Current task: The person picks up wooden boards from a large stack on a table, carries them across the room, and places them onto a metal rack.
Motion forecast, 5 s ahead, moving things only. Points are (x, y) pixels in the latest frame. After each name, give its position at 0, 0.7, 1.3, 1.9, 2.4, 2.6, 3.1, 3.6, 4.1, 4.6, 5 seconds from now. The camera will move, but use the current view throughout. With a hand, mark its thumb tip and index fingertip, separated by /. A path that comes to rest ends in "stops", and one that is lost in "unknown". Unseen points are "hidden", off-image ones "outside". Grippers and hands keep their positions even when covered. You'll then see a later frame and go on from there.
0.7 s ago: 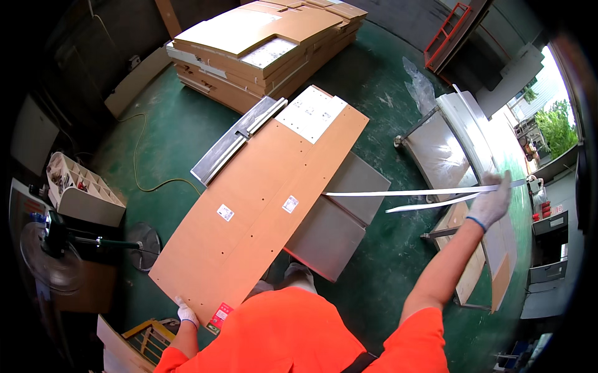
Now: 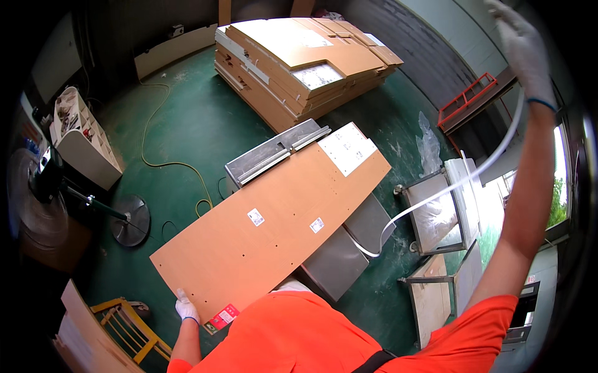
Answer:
long wooden board pack with labels: (280, 219) (276, 230) (273, 221) (274, 215) (272, 217) (271, 218) (277, 215) (278, 214) (250, 238) (243, 242) (238, 247)
white plastic strap: (379, 216) (342, 199) (353, 207) (323, 181) (315, 188) (315, 188) (315, 188) (315, 185) (290, 211) (280, 214) (282, 215)
left hand: (177, 290)/(186, 292) (178, 303)/(184, 305) (176, 299)/(184, 300) (173, 288)/(183, 290) (168, 291)/(179, 293) (165, 287)/(177, 289) (159, 269)/(169, 272) (161, 269)/(172, 277) (135, 292)/(147, 300) (141, 311)/(153, 311) (138, 309)/(151, 311)

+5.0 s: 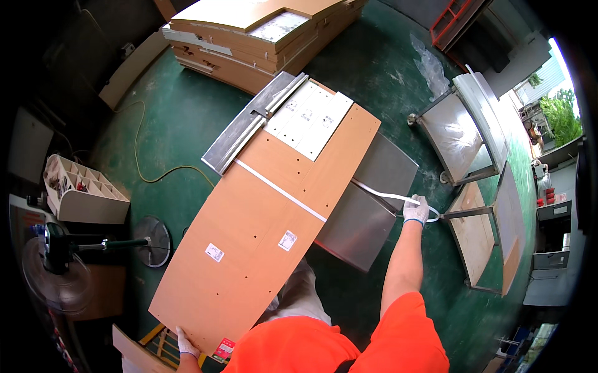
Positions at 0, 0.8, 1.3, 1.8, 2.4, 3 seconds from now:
long wooden board pack with labels: (256, 231) (262, 222) (270, 239) (277, 248) stops
white plastic strap: (394, 197) (372, 155) (343, 111) (309, 119) (257, 112) (252, 108)
left hand: (176, 327)/(190, 323) (185, 322)/(194, 320) (187, 332)/(196, 328) (188, 337)/(197, 333) stops

